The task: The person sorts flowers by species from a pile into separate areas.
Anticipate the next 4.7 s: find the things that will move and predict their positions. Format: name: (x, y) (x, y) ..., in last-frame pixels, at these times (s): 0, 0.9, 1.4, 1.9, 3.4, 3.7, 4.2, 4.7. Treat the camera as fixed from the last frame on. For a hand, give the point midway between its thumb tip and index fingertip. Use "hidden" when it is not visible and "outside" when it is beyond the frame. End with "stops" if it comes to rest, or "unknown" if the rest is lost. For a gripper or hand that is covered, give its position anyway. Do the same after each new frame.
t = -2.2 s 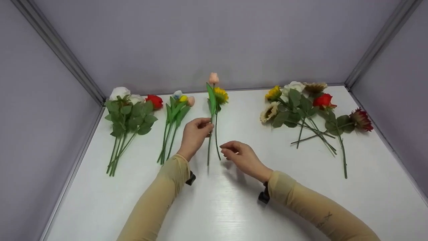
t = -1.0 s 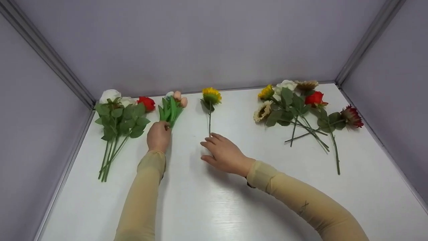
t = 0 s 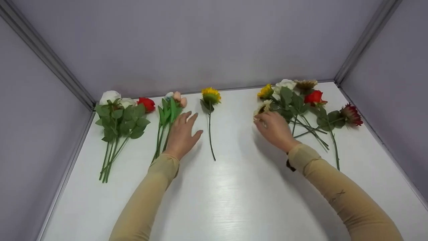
red rose: (329, 126) (329, 126) (329, 126) (330, 127) (235, 107) (232, 108) (182, 115) (124, 125)
left hand: (201, 121) (283, 172) (298, 183) (299, 182) (236, 145) (231, 145) (176, 143) (115, 147)
right hand: (254, 119) (335, 125) (329, 132) (330, 130) (235, 117) (231, 118) (209, 130) (168, 148)

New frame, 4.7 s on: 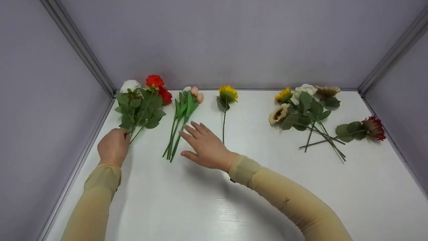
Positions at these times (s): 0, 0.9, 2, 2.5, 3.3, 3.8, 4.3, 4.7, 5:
white rose: (316, 116) (316, 116) (316, 116) (316, 116) (316, 116) (316, 116) (319, 115) (321, 112) (322, 107)
left hand: (132, 134) (127, 136) (244, 146) (283, 170) (303, 187) unknown

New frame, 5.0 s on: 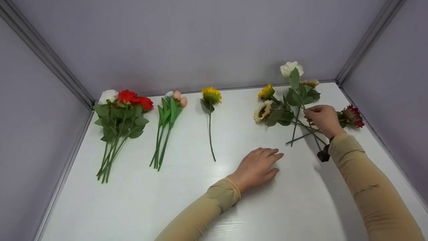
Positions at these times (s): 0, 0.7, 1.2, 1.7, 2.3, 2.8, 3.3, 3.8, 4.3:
white rose: (302, 102) (254, 111) (243, 117) (230, 118) (129, 112) (106, 126) stops
left hand: (279, 160) (254, 152) (244, 159) (228, 152) (130, 143) (103, 155) (104, 157) (102, 150) (153, 133)
right hand: (303, 111) (253, 122) (242, 125) (230, 126) (183, 147) (165, 159) (166, 160) (167, 158) (213, 126)

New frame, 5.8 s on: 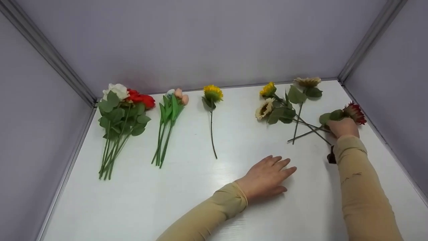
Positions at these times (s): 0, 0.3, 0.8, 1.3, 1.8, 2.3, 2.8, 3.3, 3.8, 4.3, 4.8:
dark red sunflower: (333, 119) (333, 120) (336, 109) (285, 101) (231, 111) (225, 120) (223, 124) stops
left hand: (290, 177) (289, 177) (278, 170) (240, 149) (206, 140) (198, 145) (204, 145) (236, 144) (282, 150) (294, 155) (291, 157)
right hand: (331, 123) (333, 122) (331, 112) (283, 101) (231, 111) (225, 119) (232, 118) (274, 105) (308, 114) (312, 123) (311, 127)

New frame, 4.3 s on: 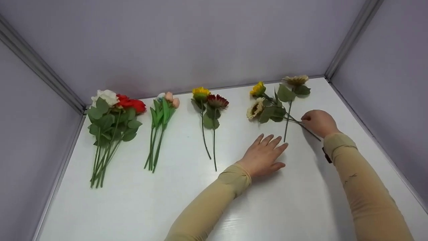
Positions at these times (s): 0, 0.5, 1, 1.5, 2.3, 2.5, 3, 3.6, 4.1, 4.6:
cream sunflower: (274, 114) (274, 115) (275, 112) (267, 102) (222, 96) (210, 103) (206, 117) stops
left hand: (285, 153) (283, 155) (276, 153) (253, 148) (207, 147) unknown
right hand: (301, 120) (301, 124) (303, 120) (286, 115) (227, 119) (214, 125) (207, 133) (218, 126) (271, 110) (294, 115)

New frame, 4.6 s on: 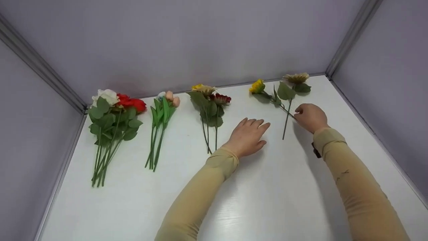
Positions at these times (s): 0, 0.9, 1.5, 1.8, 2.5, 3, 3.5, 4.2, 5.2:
yellow sunflower: (278, 104) (279, 104) (279, 105) (282, 104) (258, 96) (231, 101) (231, 114) stops
right hand: (295, 113) (296, 118) (295, 118) (295, 119) (261, 116) (232, 119) (231, 127) (243, 122) (297, 107)

